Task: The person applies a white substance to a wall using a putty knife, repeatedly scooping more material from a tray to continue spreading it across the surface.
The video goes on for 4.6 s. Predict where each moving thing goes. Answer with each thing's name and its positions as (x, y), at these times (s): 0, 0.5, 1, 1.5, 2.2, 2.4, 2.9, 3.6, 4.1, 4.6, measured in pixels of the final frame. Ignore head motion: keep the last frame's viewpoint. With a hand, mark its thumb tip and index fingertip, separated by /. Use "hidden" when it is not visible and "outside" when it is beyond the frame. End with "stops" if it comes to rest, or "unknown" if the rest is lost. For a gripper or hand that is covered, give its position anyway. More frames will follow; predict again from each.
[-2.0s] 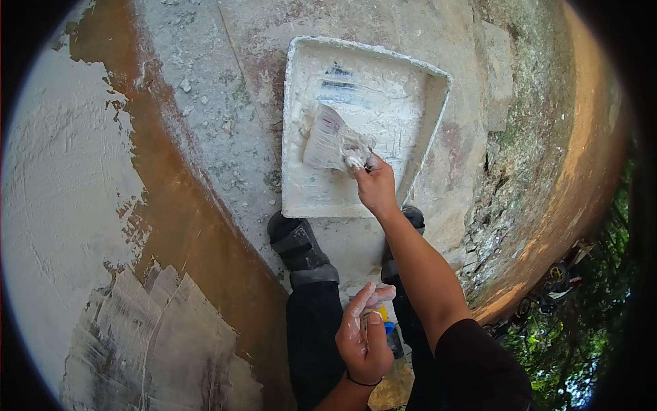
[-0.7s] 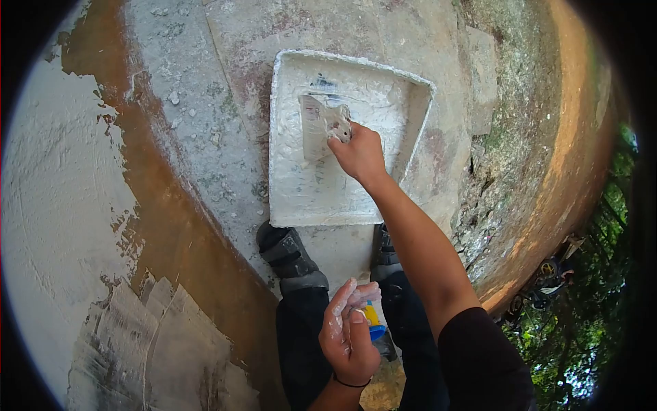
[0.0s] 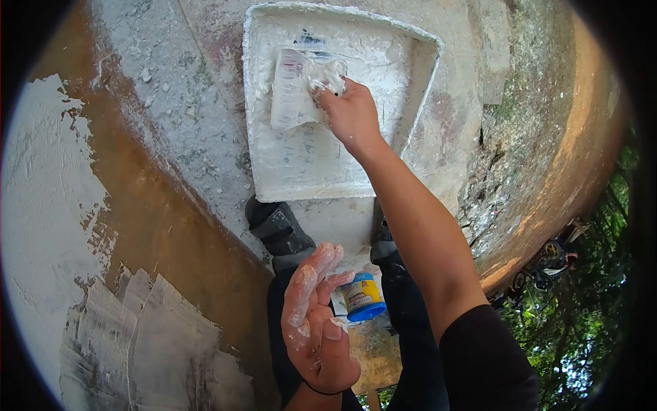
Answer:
plaster-covered wide putty knife: (304, 86) (306, 88) (421, 72) (366, 48) (365, 53) (286, 49) (377, 58) (322, 57) (318, 68) (267, 79)
left hand: (334, 325)/(292, 260) (338, 308)/(304, 250) (361, 299)/(333, 241) (337, 299)/(310, 242) (349, 301)/(325, 241) (356, 304)/(329, 243) (291, 311)/(274, 252) (309, 308)/(286, 247) (323, 317)/(301, 251) (321, 309)/(301, 245)
right hand: (320, 91)/(324, 92) (318, 98)/(323, 97) (426, 84)/(431, 87) (373, 68)/(368, 66) (375, 70)/(371, 70) (299, 73)/(296, 74) (393, 70)/(388, 68) (348, 79)/(348, 77) (345, 89)/(340, 93) (302, 88)/(299, 88)

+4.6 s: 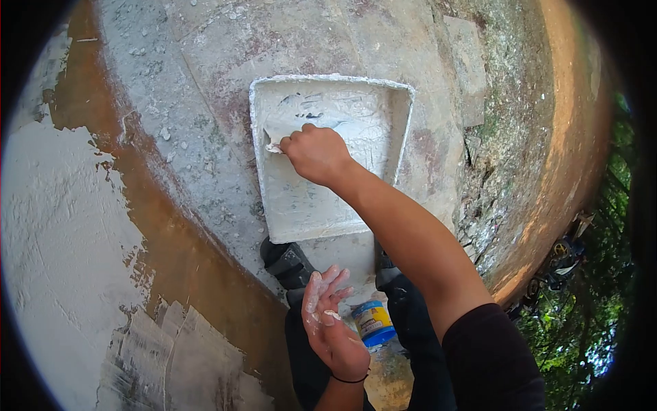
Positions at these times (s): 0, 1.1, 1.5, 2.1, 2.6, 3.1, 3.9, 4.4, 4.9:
plaster-covered wide putty knife: (273, 144) (303, 166) (304, 133) (335, 166) (325, 158) (321, 160) (285, 155) (277, 134) (288, 131)
left hand: (326, 312)/(311, 272) (300, 315)/(291, 278) (299, 322)/(293, 285) (296, 330)/(294, 291) (314, 327)/(308, 290) (326, 324)/(318, 290) (319, 325)/(316, 288) (307, 328)/(306, 290) (311, 320)/(309, 282)
right hand: (301, 151)/(299, 150) (315, 171)/(315, 171) (318, 138)/(318, 138) (348, 173)/(349, 174) (341, 166)/(343, 164) (336, 167)/(336, 167) (287, 169)/(293, 167) (286, 139)/(294, 137) (302, 132)/(312, 132)

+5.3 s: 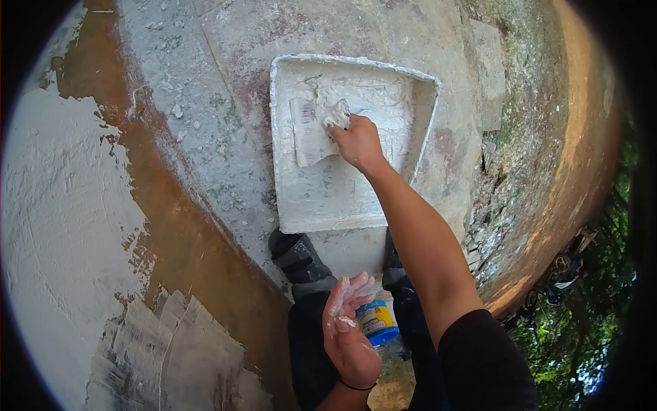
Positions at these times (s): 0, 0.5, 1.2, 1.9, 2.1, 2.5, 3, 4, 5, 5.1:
plaster-covered wide putty knife: (317, 126) (315, 134) (338, 139) (316, 140) (350, 131) (349, 134) (324, 96) (328, 119) (344, 113) (335, 117)
left hand: (340, 319)/(338, 275) (348, 315)/(335, 272) (329, 325)/(320, 278) (256, 353)/(254, 259) (278, 344)/(279, 227) (373, 270)/(350, 214) (289, 164)/(280, 137) (254, 136)/(251, 117) (253, 133)/(249, 114) (259, 132)/(254, 113)
right hand: (333, 128)/(339, 128) (330, 137)/(336, 131) (344, 150)/(351, 146) (328, 150)/(337, 146) (361, 136)/(369, 131) (363, 134)/(369, 134) (343, 103)/(338, 95) (346, 137)/(336, 121) (364, 135)/(353, 117) (353, 140)/(343, 123)

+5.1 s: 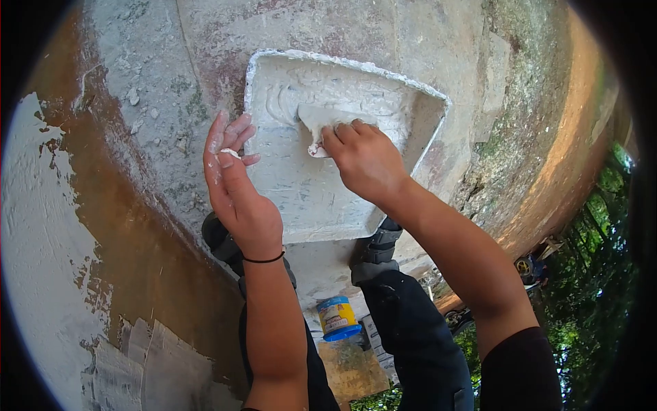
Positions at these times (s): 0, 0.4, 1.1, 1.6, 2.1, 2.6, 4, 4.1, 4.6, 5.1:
plaster-covered wide putty knife: (323, 122) (331, 137) (324, 116) (325, 144) (331, 147) (354, 149) (368, 162) (347, 167) (349, 173) (347, 155)
right hand: (342, 154)/(333, 131) (333, 169)/(327, 149) (345, 139)/(334, 125) (320, 180)/(317, 160) (328, 180)/(327, 163) (359, 180)/(355, 159) (377, 197)/(374, 177) (346, 199)/(342, 180) (354, 207)/(351, 188) (350, 188)/(346, 166)

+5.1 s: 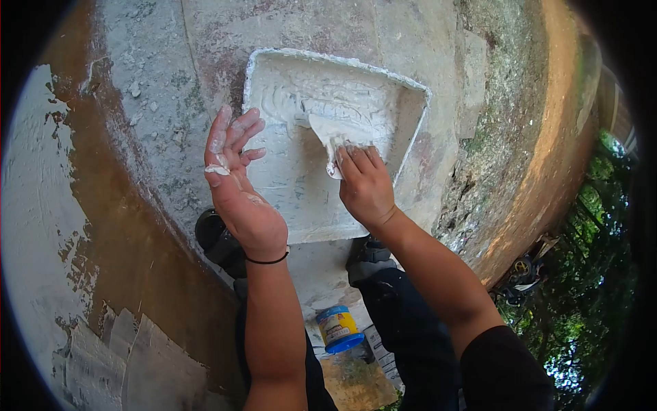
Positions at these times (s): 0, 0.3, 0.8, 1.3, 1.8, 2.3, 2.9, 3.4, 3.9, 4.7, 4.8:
plaster-covered wide putty knife: (339, 136) (311, 98) (315, 101) (312, 123) (314, 110) (314, 118) (318, 103) (312, 112) (312, 118) stops
left hand: (208, 167)/(224, 111) (203, 161)/(222, 108) (188, 163)/(205, 110) (176, 183)/(192, 126) unknown
right hand: (344, 168)/(338, 146) (324, 123)/(315, 106) (314, 127)/(312, 121) (325, 148)/(322, 144) (323, 137)/(319, 135) (318, 148)/(323, 148) (337, 124)/(331, 120) (320, 136)/(319, 132) (318, 147)/(321, 144) (322, 136)/(321, 130) (316, 140)/(316, 137)

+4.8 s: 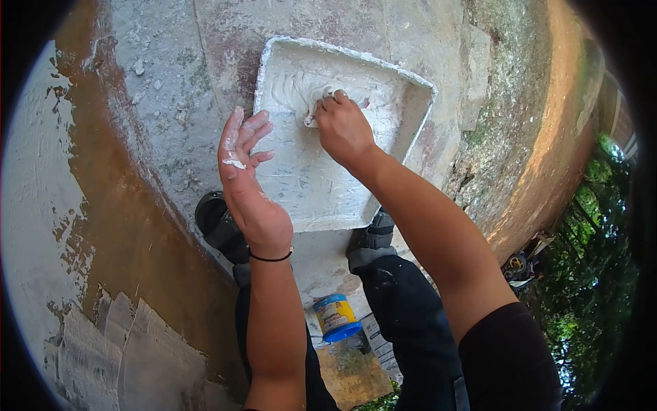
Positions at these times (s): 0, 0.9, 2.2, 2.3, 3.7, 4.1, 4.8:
plaster-covered wide putty knife: (323, 98) (333, 119) (321, 104) (354, 124) (307, 81) (355, 79) (310, 110)
left hand: (226, 160)/(238, 112) (226, 185)/(236, 131) (222, 161)/(235, 115) unknown
right hand: (323, 121)/(323, 118) (346, 150)/(342, 140) (312, 136)/(316, 131) (349, 149)/(355, 139) (320, 101)/(320, 103) (360, 112)/(354, 102) (311, 147)/(305, 130)

